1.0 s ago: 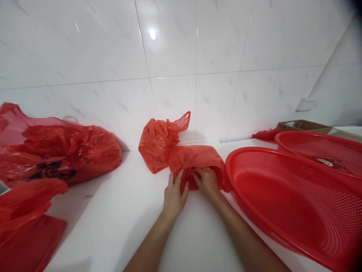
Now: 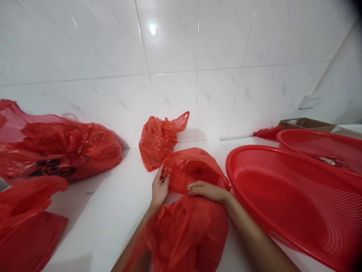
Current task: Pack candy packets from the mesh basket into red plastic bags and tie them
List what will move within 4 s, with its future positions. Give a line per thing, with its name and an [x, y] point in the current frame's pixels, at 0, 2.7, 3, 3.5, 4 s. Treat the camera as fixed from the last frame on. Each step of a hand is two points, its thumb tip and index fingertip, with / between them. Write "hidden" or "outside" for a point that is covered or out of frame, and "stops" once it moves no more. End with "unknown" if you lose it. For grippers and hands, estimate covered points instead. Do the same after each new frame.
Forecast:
red plastic bag stuffed with spare bags: [193, 168] [197, 162] [203, 155] [199, 160] [199, 160]
red plastic bag with handles: hidden hidden [187, 169] [222, 208] [224, 234]
red mesh basket: [324, 155] [324, 155] [324, 155] [324, 155] [354, 157]
left hand: [169, 172]/[166, 164] [177, 185]/[184, 167] [181, 179]/[181, 165] [203, 200]/[209, 198] [210, 209]/[213, 210]
right hand: [192, 180]/[193, 186] [191, 158]/[194, 157] [193, 159]/[191, 151] [239, 187]/[235, 171] [359, 172]/outside

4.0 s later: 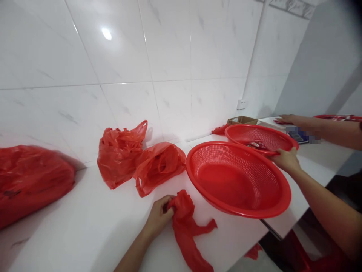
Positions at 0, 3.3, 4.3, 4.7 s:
red plastic bag with handles: [186, 225] [177, 201] [183, 228] [172, 230]
red mesh basket: [261, 141] [216, 164] stops
right hand: [264, 150]/[273, 151] [222, 204]/[218, 202] [229, 217]/[214, 219] [198, 243]/[194, 231]

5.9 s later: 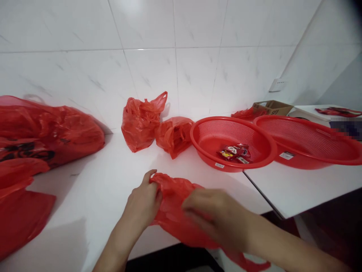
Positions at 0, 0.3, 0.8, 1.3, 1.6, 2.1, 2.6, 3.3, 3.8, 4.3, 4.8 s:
red plastic bag with handles: [178, 208] [181, 203] [191, 207] [187, 199] [189, 200] [189, 196] [191, 196] [193, 194] [193, 194] stops
yellow and red candy packet: [227, 154] [227, 154] hidden hidden hidden [185, 176] [190, 190] stops
red and white candy packet: hidden hidden hidden [225, 148] [225, 148] [195, 183] [198, 176] stops
dark red candy packet: [243, 150] [243, 150] [243, 150] [243, 150] [243, 150] [243, 150] [243, 150] [237, 159] [189, 169] [171, 201] [171, 201]
red candy packet with white square label: hidden hidden hidden hidden hidden [222, 150] [222, 150] [227, 156] [194, 161] [178, 197] [178, 197]
left hand: [157, 189]/[161, 192] [152, 201]/[168, 192] [158, 191]/[163, 176] [158, 187]/[159, 174] [160, 187]/[160, 173] [168, 189]/[164, 171] [169, 192]/[163, 172] [169, 192]/[165, 172] [166, 189]/[161, 170] [163, 191]/[157, 171] [164, 189]/[158, 171]
right hand: [195, 203]/[187, 206] [208, 209]/[188, 189] [222, 154]/[214, 145] [221, 146]/[221, 144] [219, 141]/[220, 142] [192, 176]/[190, 178] [203, 177]/[191, 174] [228, 163]/[223, 158] [193, 169]/[189, 165] [192, 156]/[187, 150] [220, 163]/[218, 160]

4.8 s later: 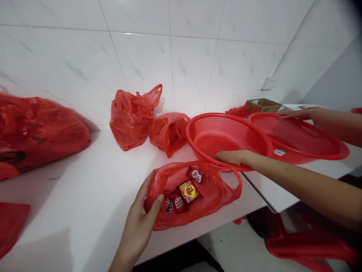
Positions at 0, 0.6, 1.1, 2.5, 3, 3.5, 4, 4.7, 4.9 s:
red plastic bag with handles: [189, 195] [190, 195] [187, 197] [125, 184] [100, 221] [125, 213] [139, 208] [146, 202] [149, 194]
red candy packet with white strip label: hidden [212, 145] [172, 182] hidden hidden hidden hidden hidden hidden
left hand: [161, 192]/[153, 172] [161, 191]/[153, 172] [150, 200]/[143, 184] unknown
right hand: [218, 161]/[215, 158] [212, 148]/[212, 146] [219, 174]/[222, 166] [166, 77]/[167, 66] [123, 138]/[121, 124] [138, 145]/[127, 142] [159, 166]/[162, 174] [154, 170]/[158, 168] [159, 165]/[163, 163]

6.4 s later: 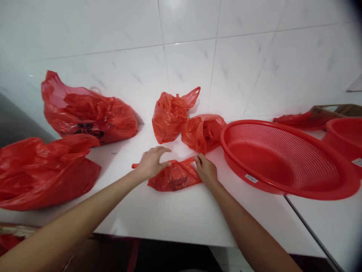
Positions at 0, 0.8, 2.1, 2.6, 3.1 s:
red plastic bag with handles: [174, 175] hidden [136, 146] stops
right hand: [196, 157]/[196, 162] [198, 157]/[196, 155] [204, 149]/[199, 144] [199, 145]/[195, 143] [230, 176]/[234, 181]

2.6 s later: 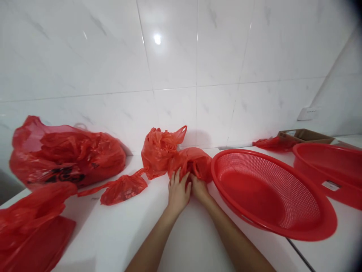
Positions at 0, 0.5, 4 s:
red plastic bag with handles: hidden [212, 241] [184, 243]
left hand: [190, 184]/[189, 173] [192, 173]/[192, 167] [171, 239]/[175, 230]
right hand: [192, 181]/[188, 179] [229, 230]/[233, 234] [202, 270]/[187, 236]

